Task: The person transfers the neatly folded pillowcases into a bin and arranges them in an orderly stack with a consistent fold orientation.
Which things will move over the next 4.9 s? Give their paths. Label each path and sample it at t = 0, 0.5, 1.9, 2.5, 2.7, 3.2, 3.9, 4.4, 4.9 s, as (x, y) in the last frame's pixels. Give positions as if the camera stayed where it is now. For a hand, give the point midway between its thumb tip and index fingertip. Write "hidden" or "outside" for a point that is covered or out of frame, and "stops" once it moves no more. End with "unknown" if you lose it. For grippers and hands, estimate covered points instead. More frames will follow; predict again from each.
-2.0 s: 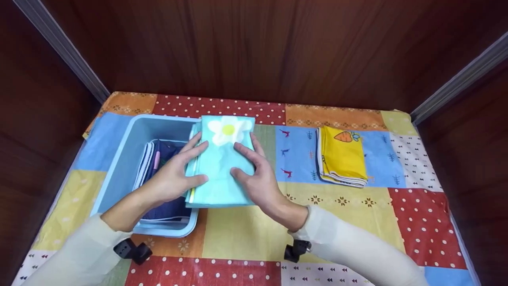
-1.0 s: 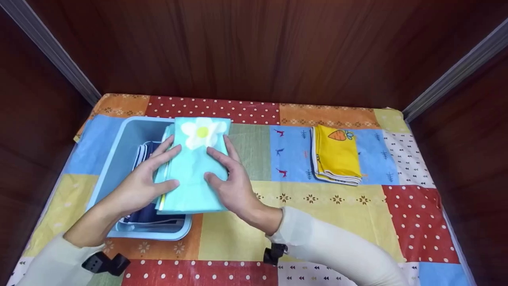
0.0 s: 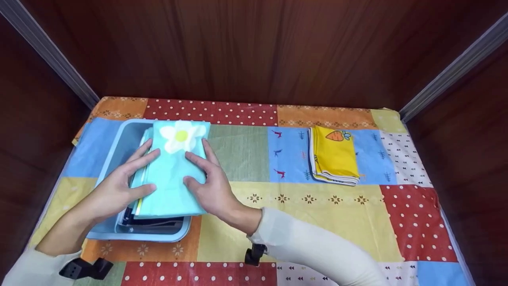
folded turquoise daisy pillowcase: (172, 170) (162, 173) (162, 189) stops
left hand: (163, 165) (153, 168) (141, 164) (167, 158) (178, 154) (210, 136) (246, 121) (272, 119) unknown
right hand: (190, 162) (180, 168) (194, 160) (214, 151) (221, 148) (250, 134) (299, 120) (332, 123) (351, 131)

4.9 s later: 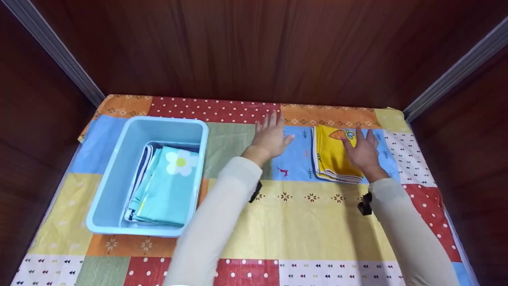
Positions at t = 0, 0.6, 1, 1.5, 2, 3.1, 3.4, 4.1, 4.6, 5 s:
folded yellow carrot pillowcase: (337, 153) (337, 153) (336, 152) (332, 157) (329, 165) stops
right hand: (355, 130) (363, 140) (359, 144) (356, 147) (346, 156) (342, 155) (337, 161) (337, 163) (339, 162) (340, 161)

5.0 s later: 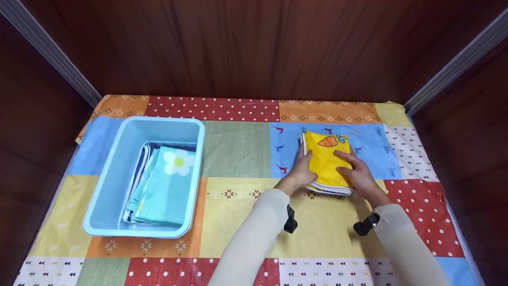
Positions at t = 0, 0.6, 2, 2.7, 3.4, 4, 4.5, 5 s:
folded yellow carrot pillowcase: (327, 162) (330, 159) (332, 158) (332, 162) (329, 164) (326, 162) (322, 164) (317, 164)
left hand: (317, 160) (320, 157) (322, 158) (321, 162) (318, 164) (315, 164) (311, 165) (304, 166)

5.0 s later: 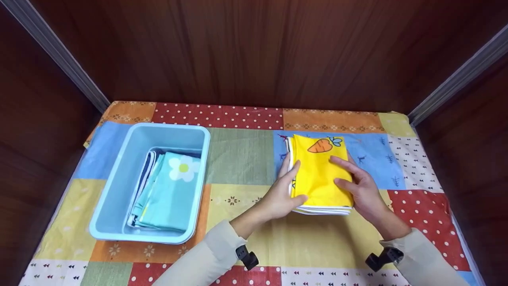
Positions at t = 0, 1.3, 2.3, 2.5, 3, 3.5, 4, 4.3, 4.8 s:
folded yellow carrot pillowcase: (320, 173) (307, 174) (295, 175) (292, 176) (286, 175) (279, 173) (270, 170) (266, 172) (255, 171)
left hand: (307, 175) (295, 177) (284, 178) (281, 178) (275, 177) (268, 175) (260, 173) (255, 174) (243, 175)
right hand: (335, 166) (324, 165) (311, 167) (308, 168) (302, 167) (296, 164) (288, 162) (284, 162) (273, 161)

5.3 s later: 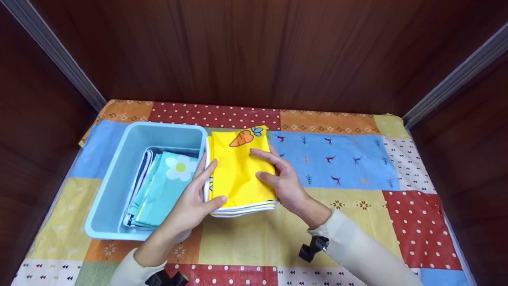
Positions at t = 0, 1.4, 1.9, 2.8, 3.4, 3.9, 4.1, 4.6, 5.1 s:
folded yellow carrot pillowcase: (240, 171) (199, 172) (189, 172) (169, 172) (161, 174) (155, 174) stops
left hand: (227, 174) (183, 172) (172, 173) (150, 172) (143, 174) (135, 172) (134, 173) (131, 172) (127, 168)
right hand: (258, 159) (217, 159) (208, 161) (189, 163) (179, 168) (174, 168) stops

